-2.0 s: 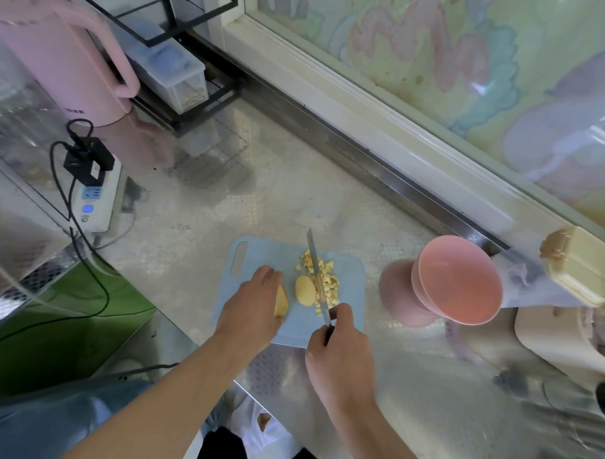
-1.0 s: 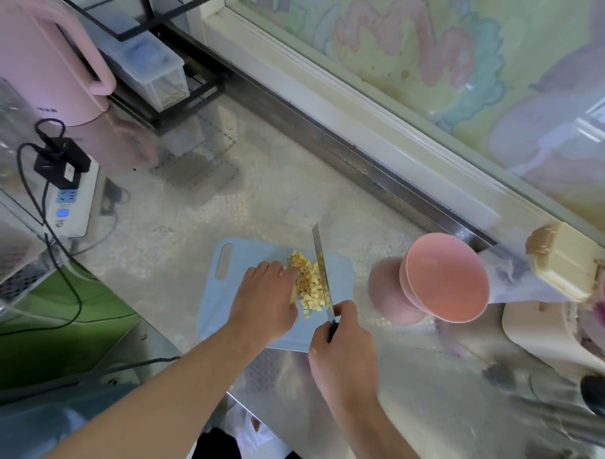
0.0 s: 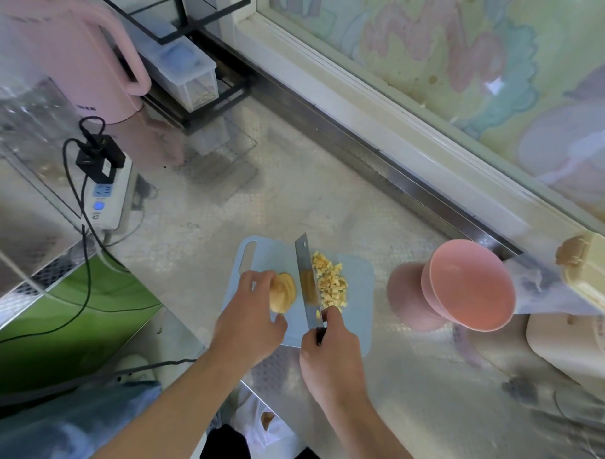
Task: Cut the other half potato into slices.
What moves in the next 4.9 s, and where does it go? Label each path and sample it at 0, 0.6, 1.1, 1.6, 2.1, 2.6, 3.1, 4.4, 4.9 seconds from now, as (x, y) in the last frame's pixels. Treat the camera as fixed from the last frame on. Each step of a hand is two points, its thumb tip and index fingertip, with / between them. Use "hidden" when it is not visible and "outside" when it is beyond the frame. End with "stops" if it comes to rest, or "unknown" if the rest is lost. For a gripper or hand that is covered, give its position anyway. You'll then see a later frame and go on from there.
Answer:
small potato end piece: hidden hidden hidden hidden hidden hidden hidden (289, 288) (262, 288)
left hand: (281, 312)/(275, 274) (281, 298)/(280, 270) (285, 309)/(280, 272) (290, 304)/(280, 260) (291, 307)/(285, 276) (294, 311)/(287, 277) (286, 291)/(280, 282) (291, 291)/(284, 269) (259, 283)/(252, 272)
right hand: (318, 335)/(313, 328) (320, 335)/(314, 326) (311, 338)/(308, 334) (313, 333)/(310, 332) (314, 328)/(314, 340) (319, 328)/(319, 342) (324, 324)/(324, 345) (313, 324)/(315, 343) (318, 323)/(318, 343)

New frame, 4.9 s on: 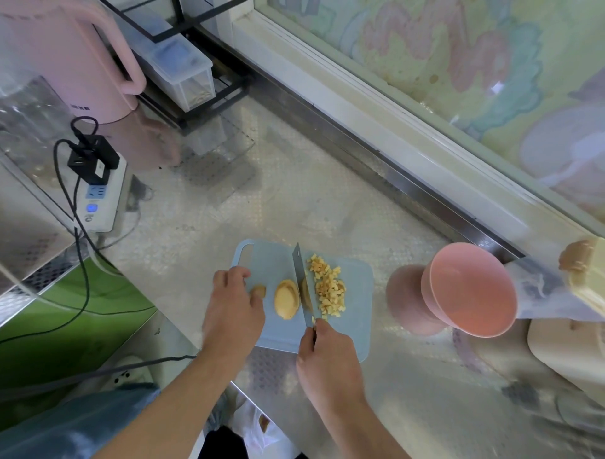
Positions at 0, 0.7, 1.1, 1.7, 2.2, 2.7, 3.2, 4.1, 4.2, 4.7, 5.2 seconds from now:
left hand: (256, 287)/(248, 276) (278, 290)/(268, 288) (284, 297)/(278, 296) (285, 290)/(283, 284) (286, 291)/(283, 286) (284, 292)/(283, 288) (284, 294)/(284, 287) (285, 290)/(281, 292) stops
right hand: (315, 329)/(315, 350) (322, 330)/(320, 348) (308, 338)/(309, 357) (302, 341)/(300, 344) (305, 340)/(301, 347) (302, 341)/(300, 341) (311, 335)/(304, 341) (292, 343)/(296, 341) stops

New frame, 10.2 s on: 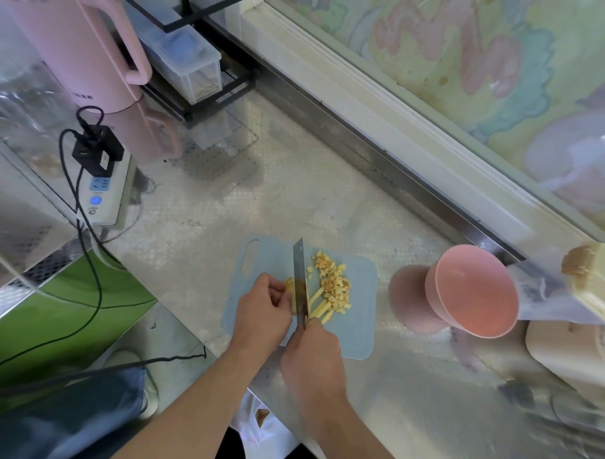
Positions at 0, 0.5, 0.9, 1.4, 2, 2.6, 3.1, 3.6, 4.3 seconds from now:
steel kitchen knife with black handle: (301, 289) (298, 292) (296, 293) (293, 285) (293, 288) (292, 287) (299, 288) (297, 284) (313, 296)
sliced potato half: (291, 293) (288, 292) (288, 291) (288, 289) (286, 289) (283, 289) (284, 289) (292, 296) (306, 310)
left hand: (287, 290)/(285, 293) (288, 289)/(284, 292) (289, 289)/(284, 294) (287, 291)/(284, 293) (284, 290)/(281, 290) (287, 286)/(280, 289) (287, 284)/(281, 289) (310, 286)/(303, 270) (312, 283)/(301, 291)
right hand: (302, 333)/(299, 336) (301, 334)/(299, 339) (292, 343)/(295, 342) (288, 331)/(289, 336) (300, 331)/(295, 334) (300, 327)/(296, 329) (308, 322)/(307, 342) (304, 329)/(302, 344) (313, 326)/(311, 337)

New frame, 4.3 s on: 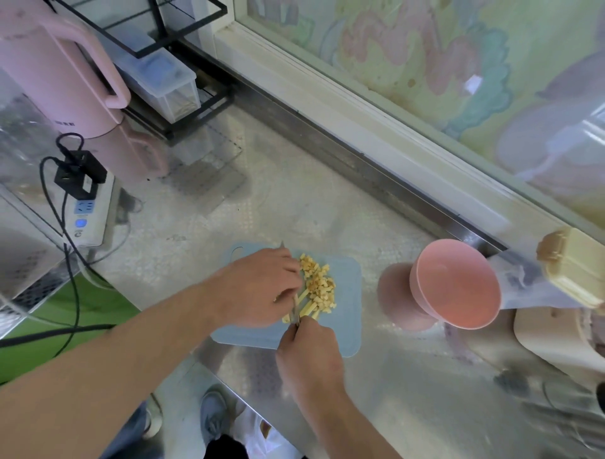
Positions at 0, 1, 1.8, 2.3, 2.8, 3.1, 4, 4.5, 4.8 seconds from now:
steel kitchen knife with black handle: (295, 301) (287, 299) (278, 295) (276, 294) (276, 294) (275, 294) (272, 297) (273, 295) (287, 285)
sliced potato half: (286, 316) (286, 316) (269, 300) (268, 301) (268, 301) (268, 301) (262, 302) (267, 294) (274, 297)
left hand: (292, 288)/(281, 296) (303, 256)/(301, 264) (263, 298)/(266, 298) (262, 299)/(264, 300) (261, 302)/(264, 304) (257, 302)/(266, 305) (246, 304)/(254, 295) (266, 294)/(265, 294) (256, 293)/(258, 293)
right hand: (297, 330)/(296, 341) (295, 324)/(295, 340) (289, 332)/(289, 352) (285, 332)/(284, 352) (282, 335)/(281, 347) (281, 337)/(280, 348) (279, 347)/(274, 350) (280, 341)/(276, 343) (291, 320)/(291, 334)

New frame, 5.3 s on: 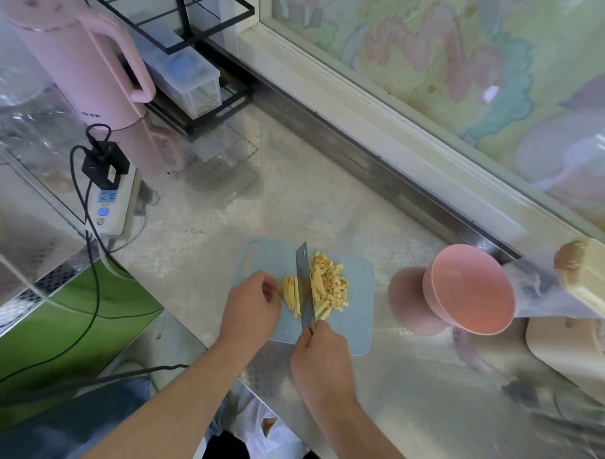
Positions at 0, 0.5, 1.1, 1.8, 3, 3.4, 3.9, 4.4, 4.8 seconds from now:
steel kitchen knife with black handle: (305, 291) (314, 291) (286, 288) (282, 294) (280, 291) (276, 295) (277, 285) (273, 293) (272, 287)
small potato end piece: hidden (269, 272) (264, 306) (269, 298) stops
left hand: (271, 294)/(278, 289) (265, 270)/(269, 265) (261, 298)/(257, 302) (262, 300)/(262, 297) (260, 299)/(263, 299) stops
right hand: (311, 327)/(311, 344) (319, 326)/(319, 344) (296, 326)/(294, 342) (291, 332)/(290, 347) (290, 332)/(288, 343) (287, 336)/(286, 346) (286, 324)/(285, 336) (286, 333)/(284, 342) (285, 334)/(279, 339)

